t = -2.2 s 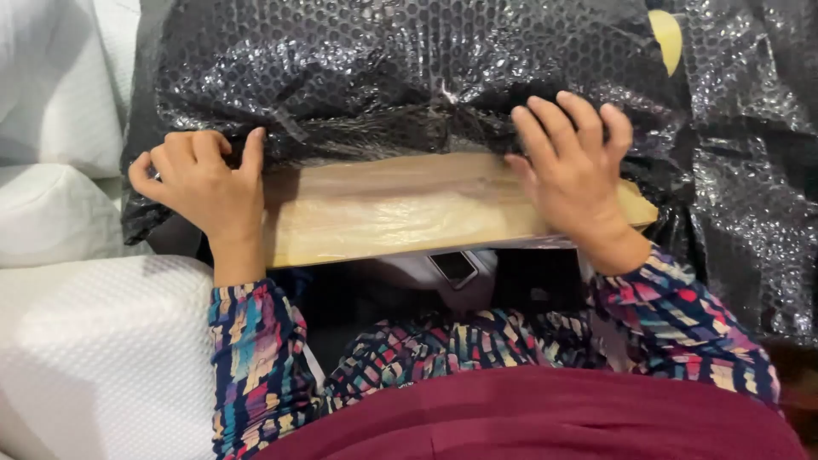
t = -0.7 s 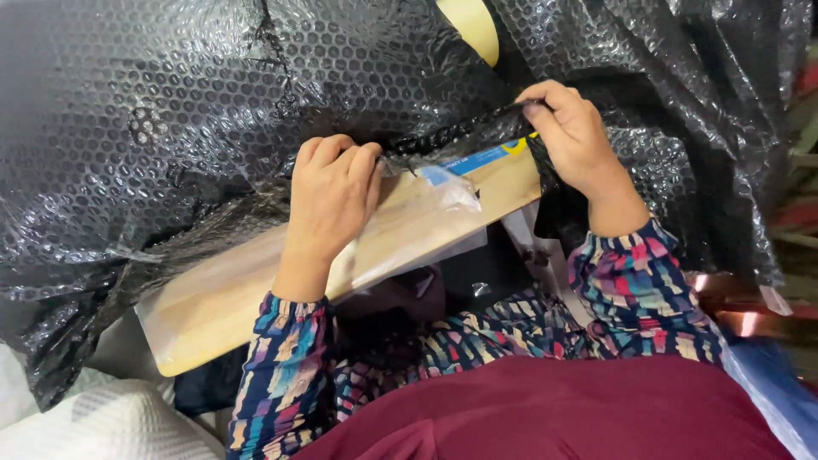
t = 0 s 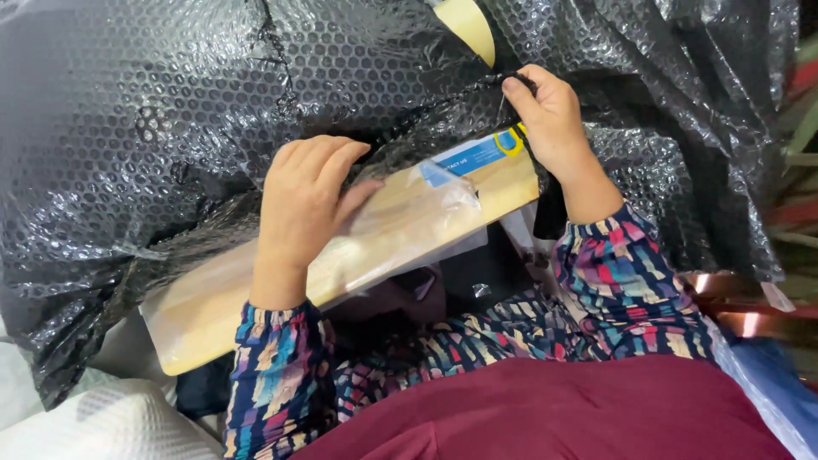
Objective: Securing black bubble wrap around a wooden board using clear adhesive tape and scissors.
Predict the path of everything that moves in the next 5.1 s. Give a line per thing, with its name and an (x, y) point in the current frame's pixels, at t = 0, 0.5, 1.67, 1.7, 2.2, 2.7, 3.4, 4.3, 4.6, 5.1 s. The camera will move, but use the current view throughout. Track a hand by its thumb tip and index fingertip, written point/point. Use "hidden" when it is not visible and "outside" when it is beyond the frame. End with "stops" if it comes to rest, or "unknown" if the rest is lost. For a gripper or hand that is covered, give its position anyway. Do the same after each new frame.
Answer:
roll of clear tape: (468, 28) (468, 28) (468, 28) (468, 28) (480, 13) (455, 43) (370, 242) stops
black bubble wrap: (243, 134) (240, 127) (245, 129) (246, 129) (240, 127) (236, 169) stops
left hand: (382, 182)/(365, 147) (316, 161)/(303, 151) (482, 127)/(477, 98) (483, 128)/(478, 99) (477, 128)/(475, 98) (441, 125)/(381, 63) (358, 248)/(355, 239) (354, 252)/(325, 233) stops
right hand: (510, 86)/(505, 95) (513, 87)/(508, 74) (527, 32)/(521, 36) (524, 30)/(522, 29) (503, 18)/outside (491, 72)/(533, 31) (391, 267)/(398, 240) (360, 239)/(353, 238) (361, 233)/(345, 231) (358, 235)/(344, 232)

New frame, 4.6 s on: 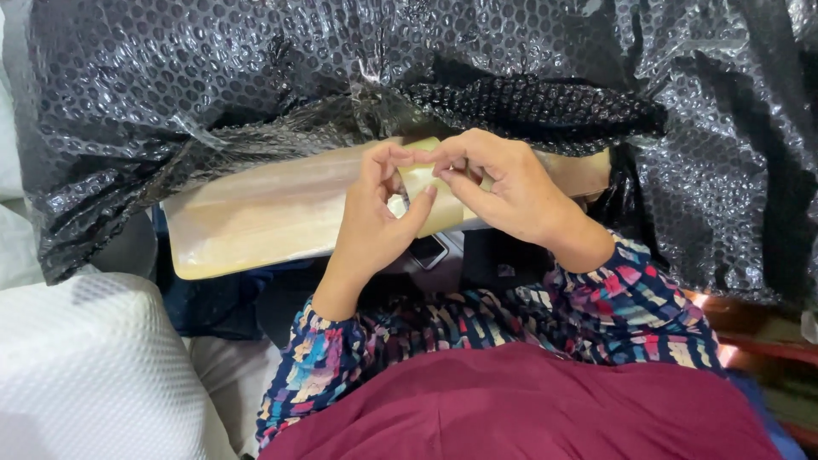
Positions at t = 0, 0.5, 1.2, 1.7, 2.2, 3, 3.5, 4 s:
left hand: (430, 189)/(407, 157) (434, 192)/(412, 162) (430, 211)/(400, 153) (412, 187)/(391, 155) (417, 191)/(428, 179) (424, 192)/(426, 172) (413, 182)/(421, 166) (407, 189)/(409, 167)
right hand: (449, 175)/(436, 167) (443, 176)/(435, 168) (441, 171)/(442, 139) (441, 161)/(441, 126) (435, 164)/(440, 123) (578, 137)/(575, 125) (618, 194)/(606, 180) (608, 126)/(614, 112)

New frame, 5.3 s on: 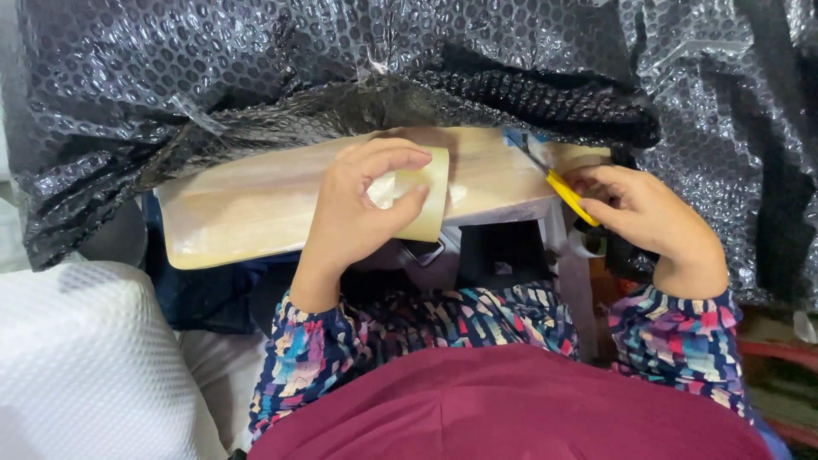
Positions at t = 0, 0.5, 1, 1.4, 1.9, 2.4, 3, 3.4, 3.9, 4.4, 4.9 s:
yellow-handled scissors: (557, 183) (519, 231) (532, 184) (518, 174) (507, 175) (505, 173) (506, 172) (506, 171) (501, 177) (513, 171) (497, 173)
left hand: (420, 196)/(423, 165) (429, 179)/(426, 153) (422, 190)/(430, 156) (421, 188)/(427, 152) (425, 191)/(432, 152) stops
right hand: (587, 209)/(569, 183) (543, 260)/(515, 219) (555, 212)/(535, 175) (539, 207)/(520, 167) (538, 203)/(513, 168) (537, 201)/(514, 167) (536, 198)/(517, 170) (536, 196)/(517, 170) (530, 201)/(509, 166) (548, 195)/(524, 163) (529, 197)/(509, 167)

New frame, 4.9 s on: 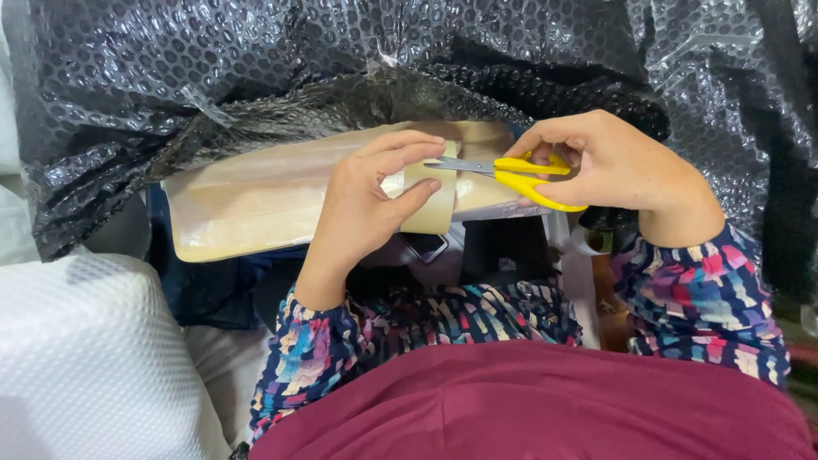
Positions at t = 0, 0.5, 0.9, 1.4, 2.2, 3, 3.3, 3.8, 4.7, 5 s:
roll of clear tape: (428, 187) (428, 188) (429, 189) (429, 190) (475, 181) outside outside outside outside outside
yellow-handled scissors: (505, 172) (492, 169) (490, 169) (494, 174) (516, 180) (668, 154) stops
left hand: (433, 192)/(441, 152) (431, 194)/(442, 155) (432, 193)/(442, 154) (435, 192)/(439, 138) (475, 174)/(479, 79) unknown
right hand: (537, 198)/(517, 167) (524, 190)/(502, 165) (522, 190)/(502, 164) (519, 189)/(501, 167) (500, 185)/(504, 169) (591, 172)/(600, 167) outside outside outside outside

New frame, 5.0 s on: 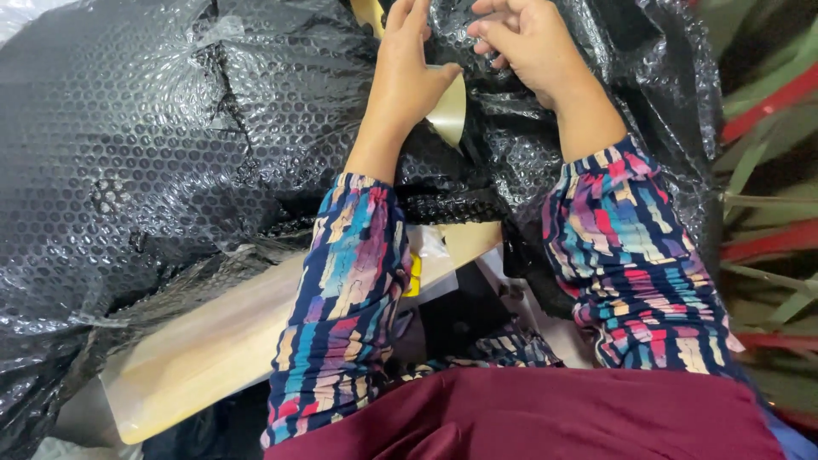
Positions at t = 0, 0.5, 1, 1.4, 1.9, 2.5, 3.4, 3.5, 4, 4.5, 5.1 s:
black bubble wrap: (211, 189) (211, 189) (211, 189) (242, 176) (242, 178) (242, 182) (247, 189) stops
small strip of clear tape: hidden hidden (451, 72) (477, 208) (464, 260) hidden hidden hidden (527, 243) (503, 236) (473, 246)
left hand: (453, 67)/outside (449, 72)/(451, 17) (385, 176)/(386, 145) (394, 219)/(383, 177) (389, 184)/(381, 176) (393, 190)/(389, 178) (423, 196)/(423, 156) (431, 188)/(427, 158) (446, 182)/(447, 169) (443, 195)/(451, 178) (440, 201)/(460, 192)
right hand: (484, 28)/(474, 10) (478, 24)/(474, 11) (477, 61)/(467, 58) (477, 188)/(464, 184) (469, 235)/(453, 224) (439, 217)/(432, 204) (449, 198)/(434, 188) (455, 197)/(435, 191) (540, 226)/(521, 210) (519, 225)/(499, 189) (483, 232)/(471, 189)

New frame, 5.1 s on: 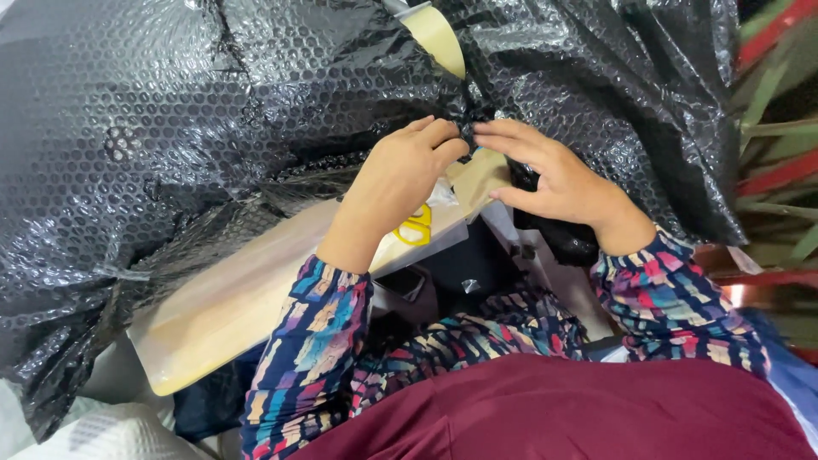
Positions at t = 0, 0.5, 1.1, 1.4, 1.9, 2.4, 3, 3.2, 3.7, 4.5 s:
small strip of clear tape: (478, 208) (477, 176) (483, 161) (479, 178) (472, 181) (468, 176) (476, 186) (497, 161) (529, 111) (517, 155)
left hand: (440, 158)/(464, 147) (435, 164)/(461, 145) (453, 146)/(459, 134) (445, 136)/(459, 123) (456, 142)/(459, 118) (455, 145)/(456, 102) (445, 92)/(450, 74) (455, 128)/(453, 93) (424, 158)/(412, 147) (437, 111)/(416, 102)
right hand: (490, 192)/(477, 142) (493, 166)/(502, 155) (500, 153)/(518, 152) (492, 168)/(505, 165) (481, 174)/(495, 172) (491, 175)/(505, 171) (499, 177)/(507, 170) (522, 152)/(533, 145) (549, 110)/(552, 96) (530, 151)/(544, 146)

